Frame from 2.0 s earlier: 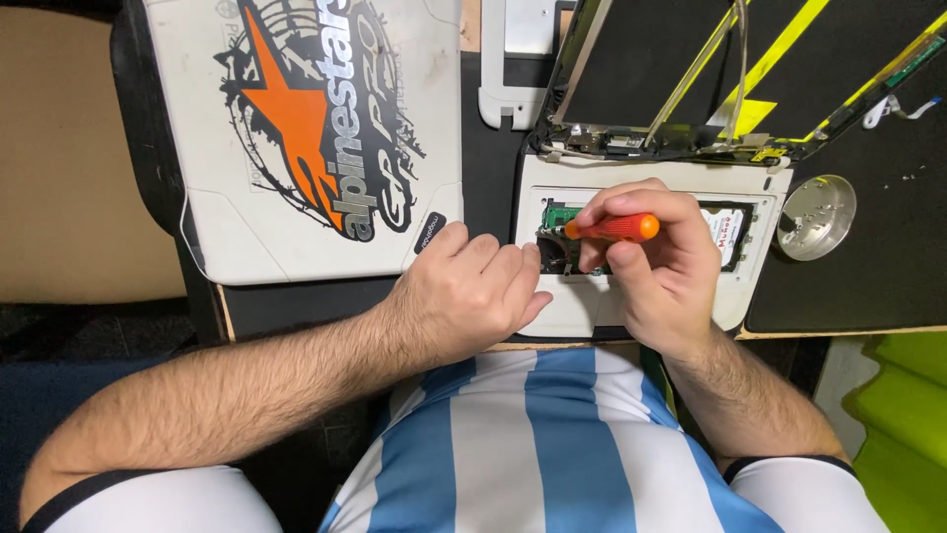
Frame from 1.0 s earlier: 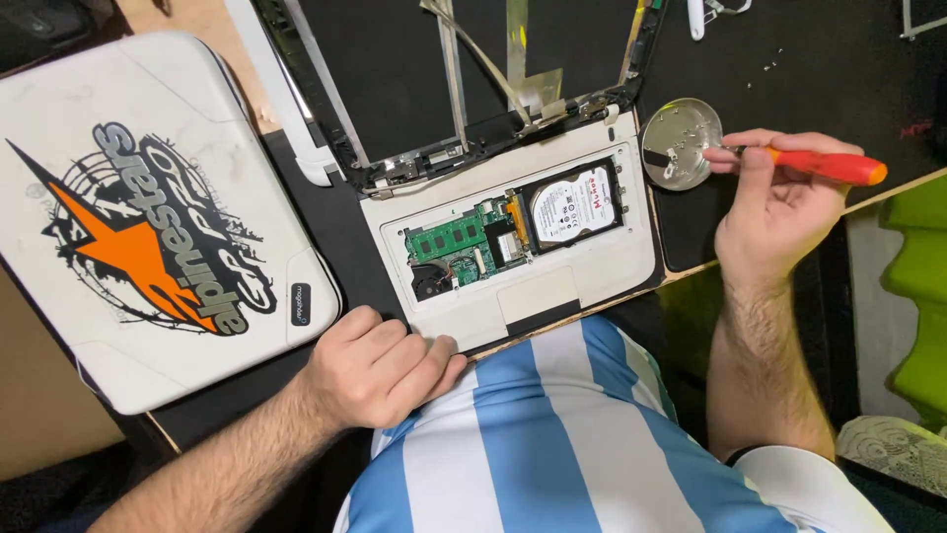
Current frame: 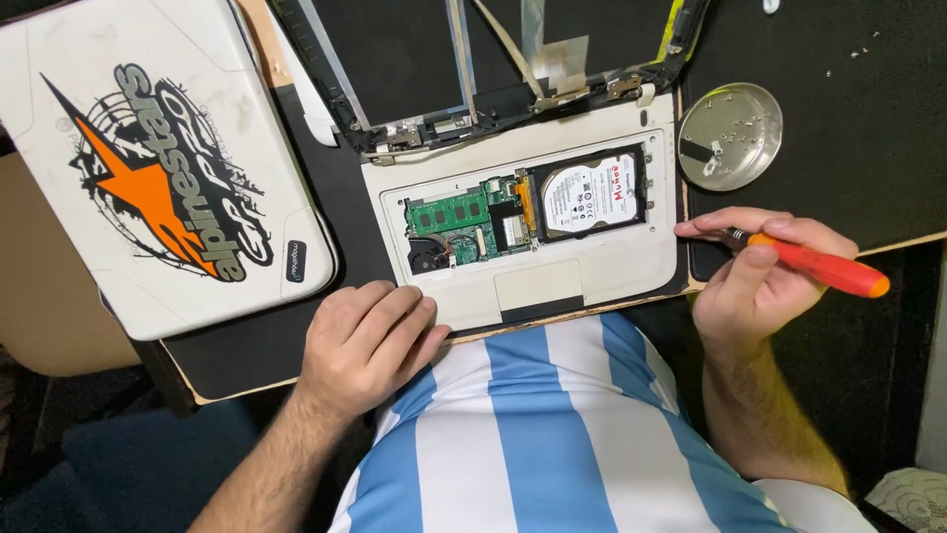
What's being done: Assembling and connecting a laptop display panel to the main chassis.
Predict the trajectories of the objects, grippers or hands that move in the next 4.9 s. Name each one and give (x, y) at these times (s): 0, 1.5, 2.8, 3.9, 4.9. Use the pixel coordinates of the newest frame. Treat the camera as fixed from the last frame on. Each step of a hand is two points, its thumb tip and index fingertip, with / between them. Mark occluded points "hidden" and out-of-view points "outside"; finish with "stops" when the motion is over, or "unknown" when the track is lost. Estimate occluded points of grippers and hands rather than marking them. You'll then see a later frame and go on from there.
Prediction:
orange-red screwdriver: (806, 261) (803, 256) hidden (810, 132) (810, 132)
white laptop chassis with dark lid: (515, 133) (514, 141) (515, 145) (518, 178) (518, 178)
black-edged metal cover plate: hidden hidden hidden outside (240, 399)
left hand: (449, 322)/(428, 307) (411, 340)/(379, 260) (342, 140)/(323, 88) (385, 62)/outside (241, 478)/(25, 468)
right hand: (766, 243)/(776, 221) (760, 237)/(780, 228) (698, 54)/outside (618, 257)/(640, 237) (594, 299)/(586, 273)

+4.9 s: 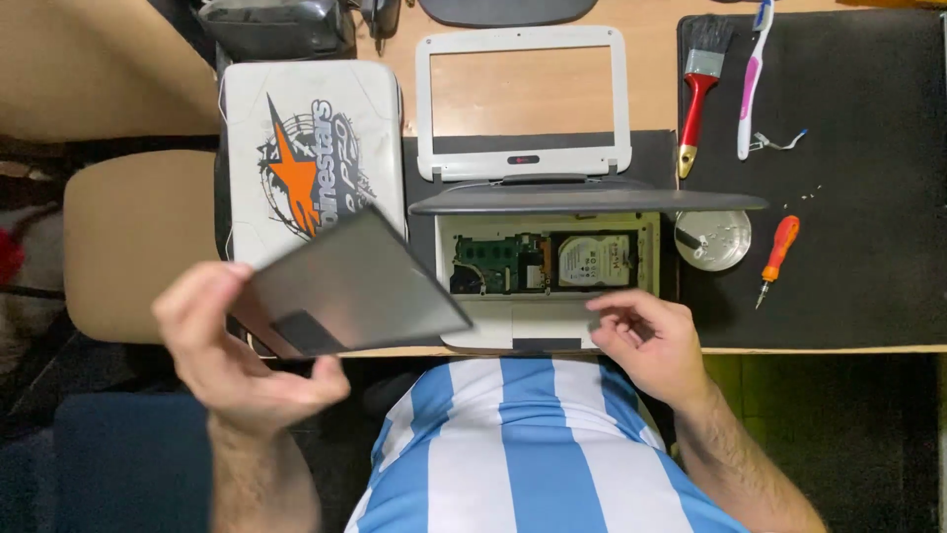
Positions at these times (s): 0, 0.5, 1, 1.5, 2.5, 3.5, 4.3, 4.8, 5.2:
orange-red screwdriver: (778, 252) (778, 252) (778, 252) (778, 252) (778, 252) (778, 252) (770, 245) (830, 251) (815, 240)
white laptop chassis with dark lid: (550, 222) (550, 222) (544, 199) (549, 191) stops
black-edged metal cover plate: (348, 289) (533, 335) (511, 346) (510, 312) (539, 268) (540, 268) (496, 264) stops
left hand: (326, 346)/(232, 276) (389, 247)/(374, 177) (415, 85)/(421, 146) (493, 295)/(460, 223) (546, 291)/(541, 238) (545, 278)/(549, 242) (612, 262)/(640, 248) stops
right hand: (592, 329)/(590, 308) (604, 325)/(604, 335) (583, 333)/(577, 323) (587, 303)/(594, 285) (633, 288)/(636, 271) (628, 301)/(631, 281) (749, 261)/(780, 258) (800, 250)/(826, 238) (787, 229)/(819, 228)

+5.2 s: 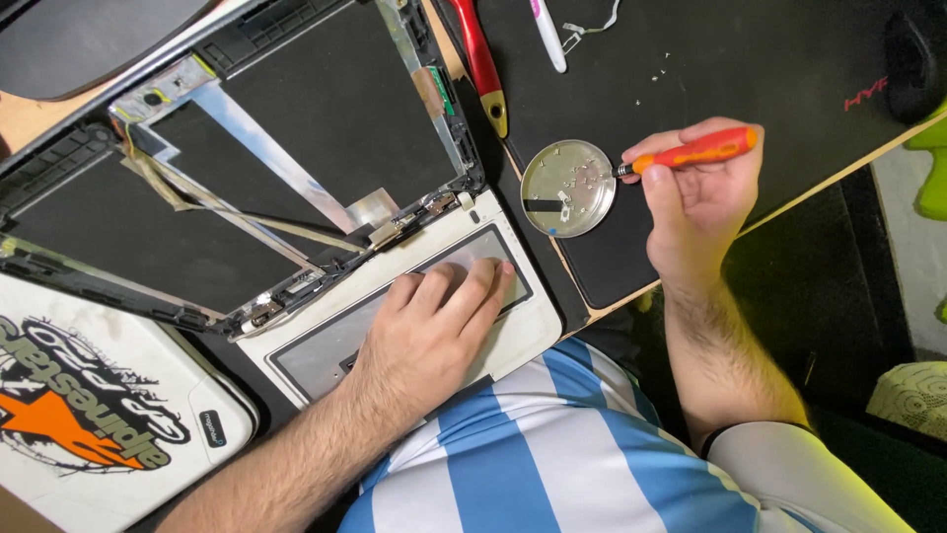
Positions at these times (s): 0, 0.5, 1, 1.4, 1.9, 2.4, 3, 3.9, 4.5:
orange-red screwdriver: (688, 154) (658, 168) (677, 161) (659, 214) (573, 272) (575, 286) (600, 273) (569, 277) (551, 277)
left hand: (477, 294)/(504, 264) (489, 300)/(499, 275) (487, 301)/(495, 283) (489, 300)/(489, 294) (484, 300)/(483, 293) (489, 303)/(479, 301) (499, 309)/(476, 299) (500, 298)/(491, 292) (496, 300)/(493, 285)
right hand: (652, 157)/(688, 138) (620, 165)/(658, 154) (639, 159)/(680, 143) (636, 232)/(680, 187) (538, 285)/(583, 248) (538, 297)/(574, 270) (565, 281)/(607, 256) (533, 275)/(569, 254) (521, 271)/(548, 244)

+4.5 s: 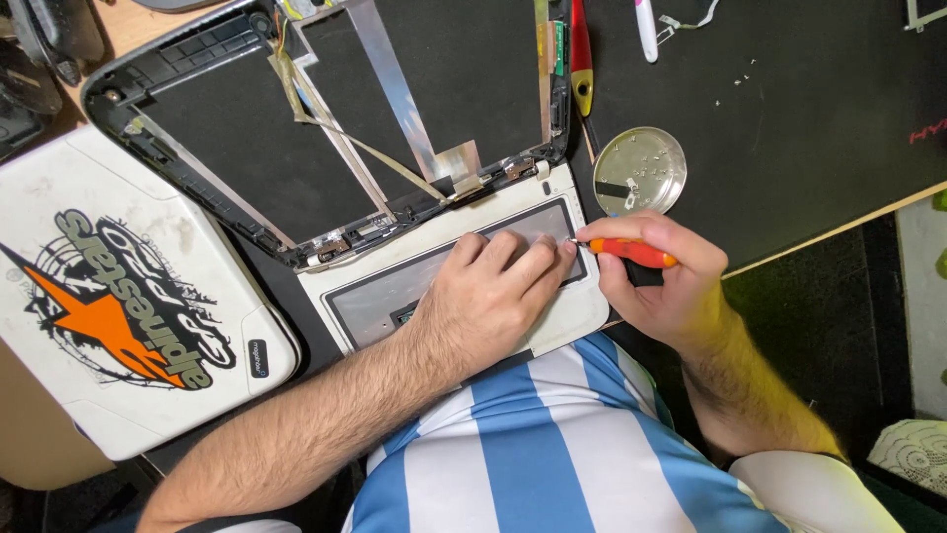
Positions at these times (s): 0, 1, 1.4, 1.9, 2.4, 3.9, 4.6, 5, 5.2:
orange-red screwdriver: (627, 250) (608, 243) (607, 246) (610, 239) (604, 242) (605, 244) (609, 239) (602, 250) (610, 244)
right hand: (594, 243)/(632, 217) (592, 243)/(622, 238) (577, 241)/(614, 243) (580, 240)/(623, 238) (579, 243)/(615, 239) (573, 248)/(608, 244) (582, 239)/(622, 234) (574, 245)/(605, 248) (579, 239)/(624, 243)

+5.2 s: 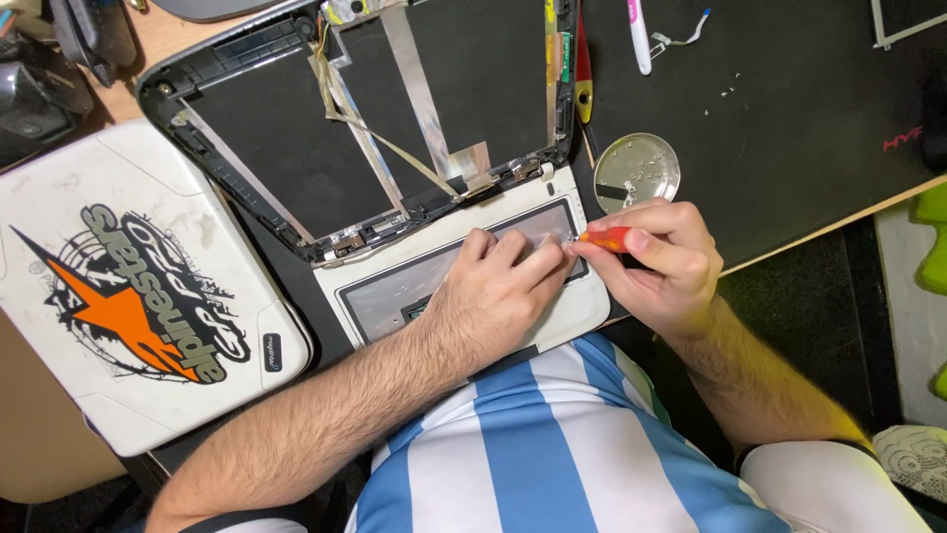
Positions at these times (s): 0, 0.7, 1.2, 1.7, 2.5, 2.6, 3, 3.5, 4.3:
orange-red screwdriver: (610, 238) (614, 238) (603, 246) (750, 150) (722, 169) stops
white laptop chassis with dark lid: (442, 212) (442, 212) (442, 212) (442, 212) (442, 212) (445, 214) (442, 271) (508, 420) (498, 379)
left hand: (561, 275)/(558, 265) (564, 273)/(560, 261) (564, 275)/(557, 266) (555, 271)/(575, 241) (268, 257)/(192, 211) (275, 245)/(267, 200) (238, 280)/(256, 231) (351, 378)/(376, 356) (326, 364)/(341, 337)
right hand: (581, 235)/(623, 235) (586, 235)/(631, 234) (576, 238)/(615, 244) (732, 166)/(778, 139) (576, 333)/(575, 302) (576, 330)/(574, 307) (610, 385)/(618, 342) outside/(694, 480) outside/(677, 470)

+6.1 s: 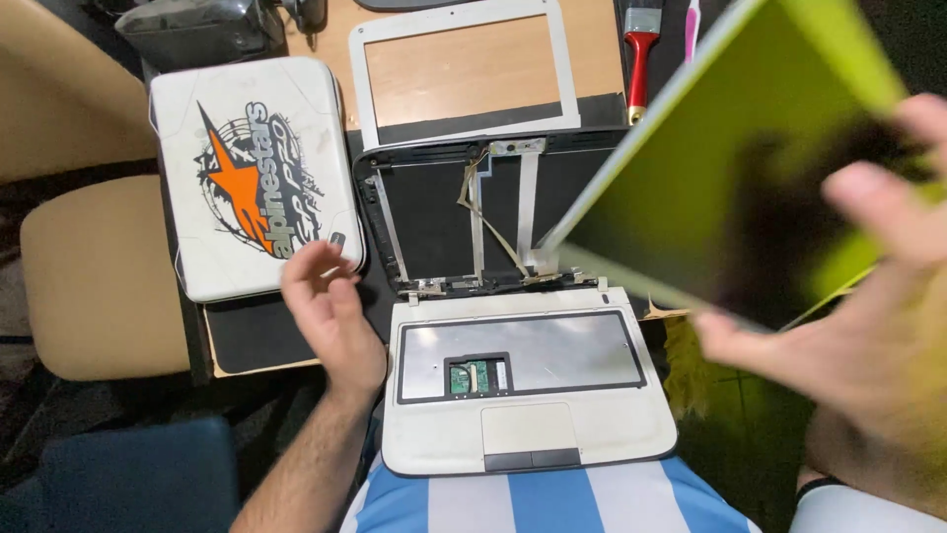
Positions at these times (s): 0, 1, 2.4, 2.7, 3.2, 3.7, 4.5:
white laptop chassis with dark lid: (506, 290) (506, 290) (506, 290) (506, 290) (506, 290) (512, 283) (500, 269)
LCD display panel: (755, 170) (520, 375) (519, 371) (507, 362) (495, 346) stops
left hand: (333, 282)/(319, 247) (394, 352)/(407, 322) (484, 470)/(492, 329) (478, 463)/(482, 334) (397, 313)/(363, 270) (375, 314)/(372, 239) (362, 310)/(369, 229)
right hand: (755, 246)/(850, 173) (661, 374)/(652, 371) (596, 308)/(587, 277) (550, 286)/(557, 283) (585, 279)/(589, 276) (668, 304)/(651, 236) (666, 290)/(643, 217)

